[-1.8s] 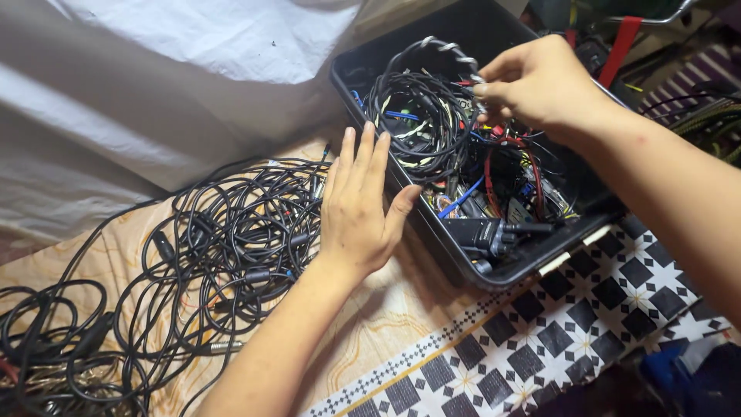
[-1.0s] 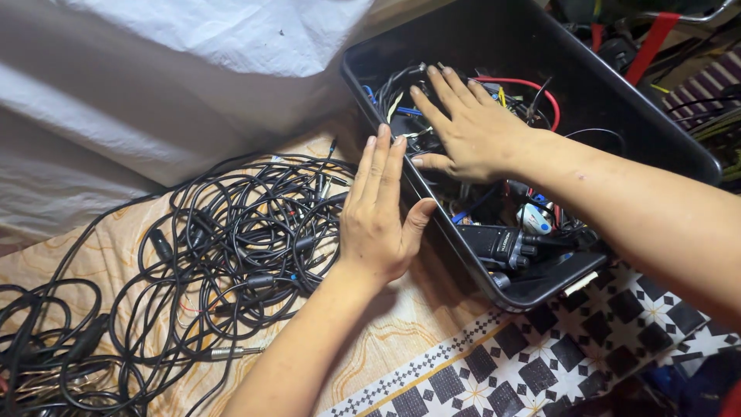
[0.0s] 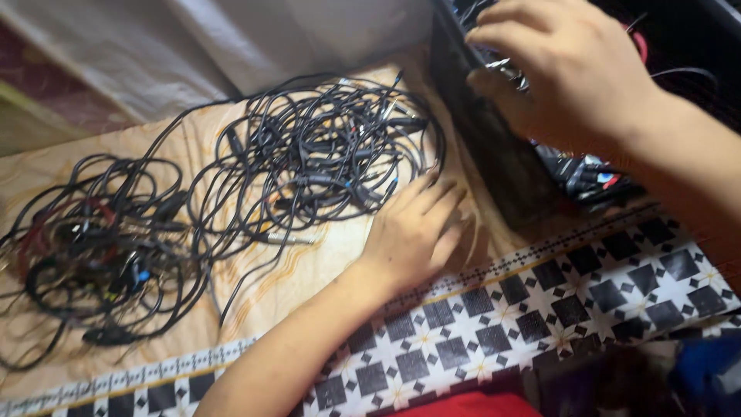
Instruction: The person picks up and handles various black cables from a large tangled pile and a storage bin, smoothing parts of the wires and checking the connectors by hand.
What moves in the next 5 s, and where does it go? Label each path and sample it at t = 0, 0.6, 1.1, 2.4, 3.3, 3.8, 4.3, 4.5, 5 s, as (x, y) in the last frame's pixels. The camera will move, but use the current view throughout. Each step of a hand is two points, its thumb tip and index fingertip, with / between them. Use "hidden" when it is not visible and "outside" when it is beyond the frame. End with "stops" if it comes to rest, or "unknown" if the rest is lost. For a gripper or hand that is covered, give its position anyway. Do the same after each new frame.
black microphone cable with XLR plug: hidden (368, 213) (379, 221) (363, 223) (307, 306) (310, 298) (369, 296) (369, 297) (372, 310)
left hand: (460, 224)/(460, 188) (358, 225)/(357, 217) (363, 244)/(340, 203) (288, 219)/(317, 225) (325, 230)/(356, 229) (356, 248)/(367, 228) (390, 316)/(409, 311) (385, 288)/(401, 288) (344, 238)/(379, 236)
right hand: (477, 82)/(476, 44) (378, 212)/(380, 196) (384, 227)/(378, 219) (432, 168)/(424, 151) (370, 277)/(347, 263) (379, 226)/(378, 201) (403, 195)/(401, 155) (410, 179)/(396, 163) (430, 183)/(414, 157)

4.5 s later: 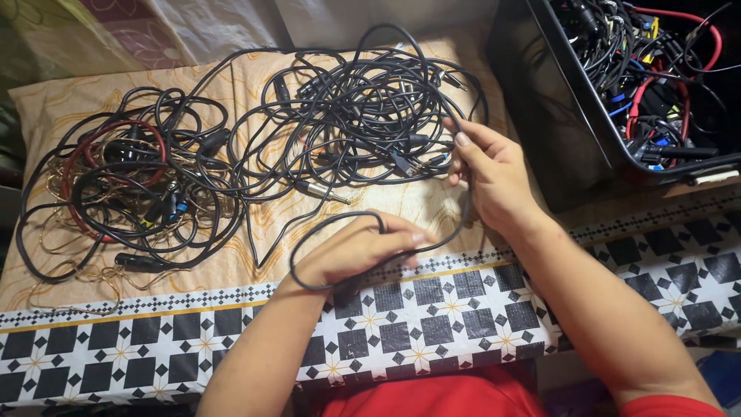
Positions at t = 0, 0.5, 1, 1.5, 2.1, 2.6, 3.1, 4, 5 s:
black microphone cable with XLR plug: (399, 249) (402, 259) (365, 273) (433, 268) (397, 266) (445, 262) (446, 256) (429, 251) (401, 250)
left hand: (419, 240)/(432, 245) (386, 186)/(416, 193) (329, 160)/(353, 144) (432, 248)/(454, 241) (309, 153)/(329, 148) (394, 197)/(408, 174) (405, 201)/(420, 188) (349, 163)/(357, 155) (341, 172)/(341, 133)
right hand: (458, 139)/(444, 123) (483, 139)/(471, 111) (453, 254)/(418, 250) (436, 183)/(407, 171) (443, 244)/(421, 239) (448, 161)/(436, 144) (468, 173)/(446, 160) (453, 155)/(452, 136) (431, 217)/(420, 196)

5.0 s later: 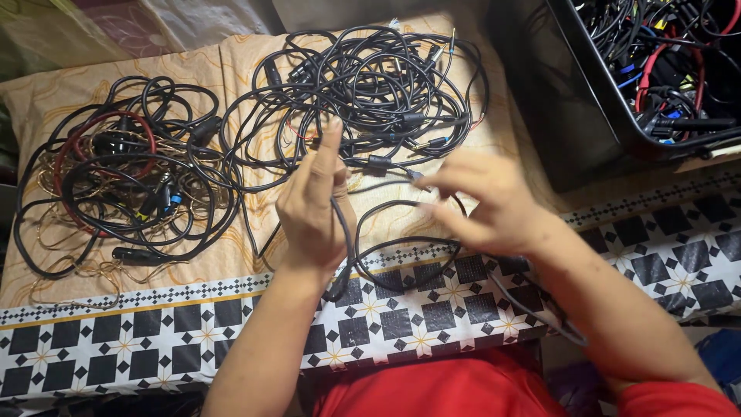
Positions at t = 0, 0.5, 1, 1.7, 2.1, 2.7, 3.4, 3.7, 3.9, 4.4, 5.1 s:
black microphone cable with XLR plug: (399, 243) (391, 255) (430, 244) (380, 253) (391, 252) (402, 258) (402, 228) (397, 233) (415, 222) (444, 193) (438, 193)
left hand: (333, 162)/(331, 120) (376, 167)/(372, 131) (345, 161)/(367, 177) (319, 147)/(336, 154) (326, 148)/(342, 159) (224, 147)/(228, 115) (336, 160)/(339, 123) (353, 168)/(356, 139) (324, 152)/(340, 164) (215, 137)/(238, 113) (276, 137)/(264, 105)
right hand: (431, 206)/(418, 186) (396, 271)/(386, 261) (466, 168)/(455, 172) (395, 281)/(367, 207) (404, 219)/(412, 208) (459, 136)/(469, 137) (468, 174)/(447, 139) (403, 246)/(407, 228) (459, 166)/(452, 135) (462, 218)/(419, 141) (471, 187)/(462, 165)

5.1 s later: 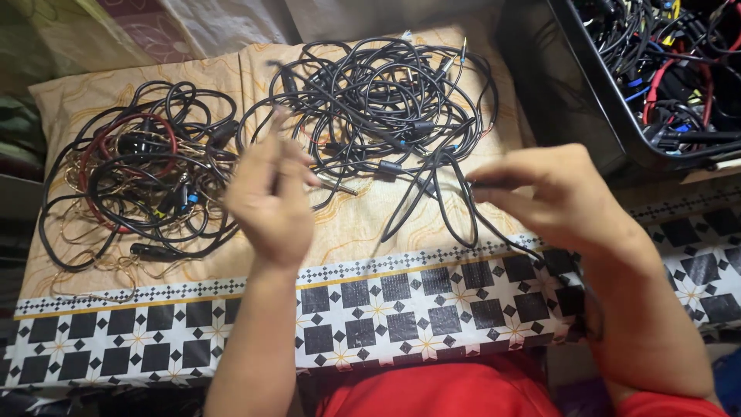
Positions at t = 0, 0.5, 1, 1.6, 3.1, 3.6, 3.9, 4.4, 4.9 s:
black microphone cable with XLR plug: (446, 203) (435, 228) (431, 228) (417, 212) (432, 241) (438, 247) (433, 243) (432, 249) (428, 243)
left hand: (291, 144)/(281, 114) (410, 229)/(417, 206) (365, 233)/(366, 229) (317, 168)/(330, 202) (375, 196)/(391, 176) (401, 205)/(413, 194) (399, 207)/(408, 191) (406, 214)/(419, 201) (393, 211)/(405, 183)
right hand: (479, 198)/(470, 176) (453, 235)/(441, 218) (499, 240)/(479, 203) (472, 172)/(492, 161) (444, 185)/(434, 182) (417, 208)/(423, 192) (432, 206)/(419, 181) (423, 214)/(418, 198) (440, 192)/(430, 164)

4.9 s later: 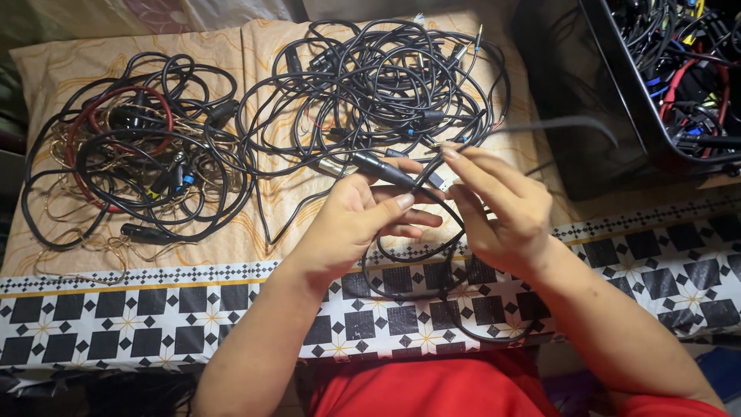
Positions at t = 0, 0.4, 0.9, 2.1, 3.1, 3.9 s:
black microphone cable with XLR plug: (440, 232) (436, 226) (436, 227) (432, 232) stops
right hand: (455, 180)/(449, 149) (430, 214)/(421, 162) (455, 200)/(437, 137) (438, 191)/(429, 149) (442, 193)/(413, 173) (438, 194)/(428, 158)

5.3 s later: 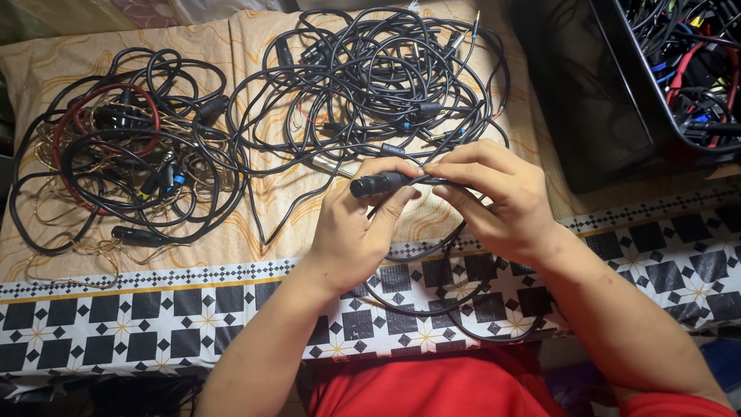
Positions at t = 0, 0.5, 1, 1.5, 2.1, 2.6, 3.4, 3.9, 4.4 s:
black microphone cable with XLR plug: (431, 237) (429, 237) (429, 238) (439, 238) (449, 233) (452, 228) (453, 213) (438, 212) (424, 223)
left hand: (407, 191)/(413, 174) (391, 175)/(399, 161) (372, 162)/(379, 149) (380, 166)/(385, 156) (380, 168)/(382, 161) (377, 164)/(373, 154) (334, 143)/(329, 133) (327, 142)/(323, 138) (347, 151)/(342, 147)
right hand: (437, 187)/(432, 167) (454, 188)/(454, 172) (446, 202)/(436, 184) (454, 181)/(462, 200) (463, 173)/(462, 165) (468, 154)/(462, 138) (516, 128)/(504, 106) (496, 144)/(491, 107) (439, 236)/(421, 213)

